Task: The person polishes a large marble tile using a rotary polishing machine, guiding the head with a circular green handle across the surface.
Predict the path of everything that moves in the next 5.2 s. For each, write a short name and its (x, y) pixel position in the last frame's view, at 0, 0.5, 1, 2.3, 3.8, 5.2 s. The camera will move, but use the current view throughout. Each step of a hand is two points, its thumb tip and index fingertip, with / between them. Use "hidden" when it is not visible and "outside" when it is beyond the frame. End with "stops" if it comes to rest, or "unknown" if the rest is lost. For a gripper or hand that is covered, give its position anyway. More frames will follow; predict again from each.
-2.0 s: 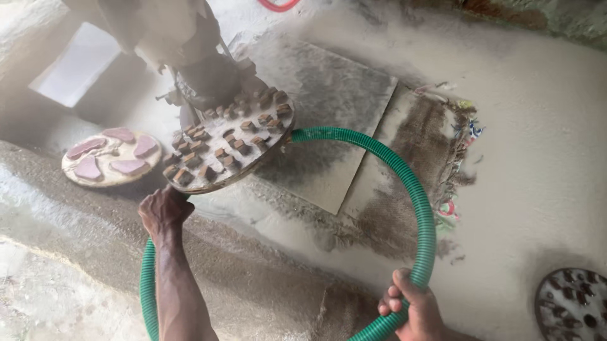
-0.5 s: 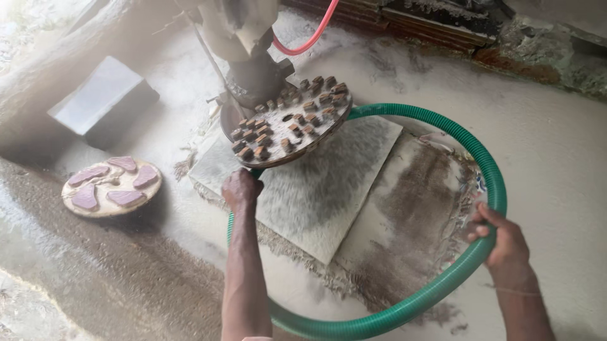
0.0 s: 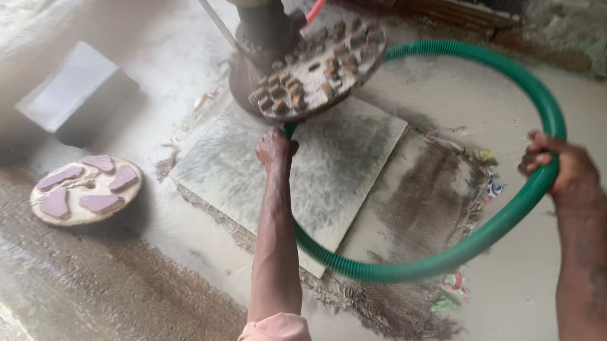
rotary polishing machine with green ring handle: (318, 74) (312, 75) (292, 110) (272, 220) (376, 141) (457, 100)
left hand: (287, 144)/(280, 138) (274, 137)/(270, 134) (241, 172)/(238, 167) (209, 275)/(201, 271) (359, 208)/(351, 207) (472, 149)/(465, 153)
right hand: (541, 135)/(537, 137) (540, 152)/(541, 157) (486, 219)/(486, 222) outside (603, 181)/outside unknown

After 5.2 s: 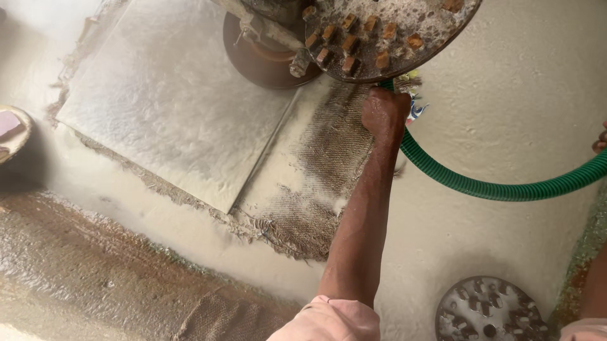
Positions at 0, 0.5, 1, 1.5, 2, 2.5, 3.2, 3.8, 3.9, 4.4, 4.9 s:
rotary polishing machine with green ring handle: (384, 33) (370, 53) (334, 106) (305, 151) (312, 152) (325, 140) (365, 37) outside outside outside outside
left hand: (396, 97)/(388, 102) (366, 135)/(358, 140) (304, 185)/(301, 185) (264, 223)/(262, 218) (268, 215)/(263, 213) (292, 207)/(286, 204) (356, 122)/(351, 123) (379, 38)/(367, 36) (373, 30)/(360, 29) (329, 27)/(321, 22) (301, 8)/outside

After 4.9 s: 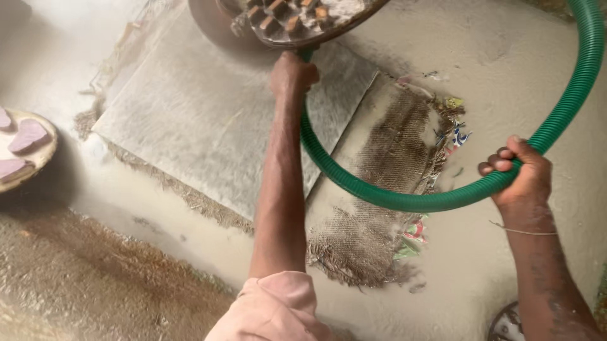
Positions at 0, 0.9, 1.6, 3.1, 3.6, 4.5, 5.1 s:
rotary polishing machine with green ring handle: (303, 15) (253, 44) (264, 95) (215, 195) (259, 191) (339, 184) (362, 173)
left hand: (308, 77)/(301, 68) (233, 115)/(221, 107) (197, 193)/(192, 186) (135, 296)/(125, 296) (191, 286)/(184, 287) (293, 273)/(288, 272) (332, 268)/(324, 263)
right hand: (512, 139)/(516, 148) (424, 230)/(417, 223) (464, 211)/(463, 218) outside (460, 326)/(454, 324) (530, 264)/(532, 267) (550, 235)/(556, 238)

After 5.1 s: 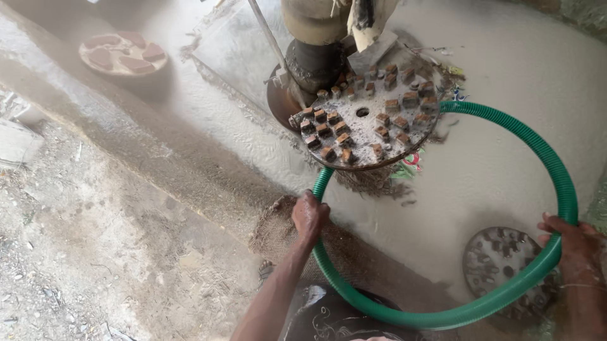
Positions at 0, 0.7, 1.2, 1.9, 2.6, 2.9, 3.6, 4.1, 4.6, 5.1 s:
rotary polishing machine with green ring handle: (370, 117) (413, 67) (439, 24) (433, 10) outside outside outside outside outside outside
left hand: (319, 207)/(312, 201) (384, 166)/(377, 164) (431, 123)/(421, 116) (469, 84)/(453, 83) (450, 96)/(446, 90) (447, 97)/(442, 100) (443, 82)/(433, 92) (425, 60)/(417, 62) (398, 36)/(392, 38) (356, 30)/(347, 31)
right hand: (547, 214)/(552, 218) (588, 166)/(585, 183) (524, 148)/(530, 173) (509, 146)/(542, 152) (491, 148)/(518, 154) (473, 158)/(499, 164) (463, 148)/(490, 156) (453, 125)/(469, 142) (414, 114)/(433, 127) (366, 116)/(384, 108)

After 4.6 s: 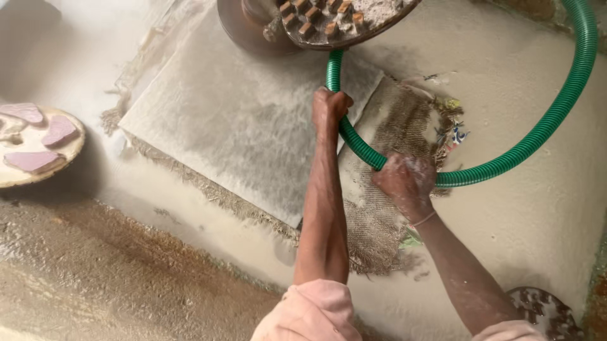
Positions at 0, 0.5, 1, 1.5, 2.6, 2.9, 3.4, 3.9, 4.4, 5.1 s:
rotary polishing machine with green ring handle: (341, 17) (305, 20) (287, 18) (303, 25) (389, 26) (403, 22) (408, 13) (403, 14) (393, 21) (405, 18)
left hand: (347, 97)/(342, 100) (308, 95)/(300, 96) (278, 103)/(271, 101) (292, 112)/(283, 108) (391, 106)/(378, 109) (407, 102)/(394, 104) (425, 88)/(416, 94) (423, 90)/(411, 90) (425, 83)/(410, 87) (423, 96)/(416, 96)
right hand: (375, 165)/(396, 175) (329, 172)/(345, 163) (299, 183)/(303, 175) (314, 185)/(318, 179) (449, 175)/(449, 185) (471, 179)/(473, 179) (505, 164)/(504, 165) (503, 163)/(504, 161) stops

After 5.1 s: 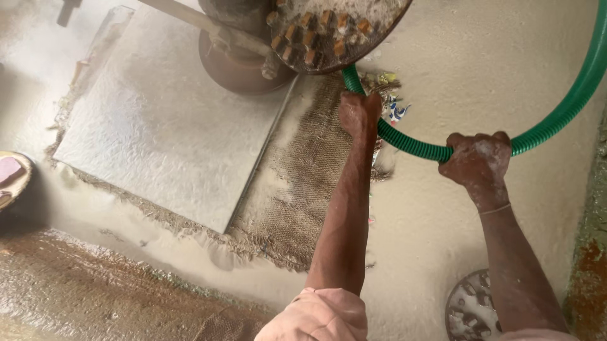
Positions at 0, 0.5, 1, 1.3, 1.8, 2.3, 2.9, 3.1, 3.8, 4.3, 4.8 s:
rotary polishing machine with green ring handle: (337, 27) (331, 33) (337, 33) (343, 26) (337, 33) (344, 29) (334, 27) (327, 32) (328, 28) (345, 25) (356, 26)
left hand: (369, 102)/(362, 102) (373, 95)/(366, 97) (375, 101)/(367, 100) (373, 102)/(370, 103) (376, 96)/(373, 99) (383, 76)/(379, 85) (364, 84)/(358, 84) (356, 87)/(346, 88) (346, 110)/(340, 107) (363, 106)/(358, 108) (380, 109)/(378, 110)
right hand: (453, 156)/(454, 158) (459, 154)/(461, 155) (463, 155)/(464, 157) (464, 155)/(463, 160) (452, 153)/(461, 153) (455, 144)/(462, 140) (437, 150)/(441, 146) (425, 148)/(432, 147) (394, 177)/(419, 173) (417, 162)/(441, 167) (436, 163)/(457, 162)

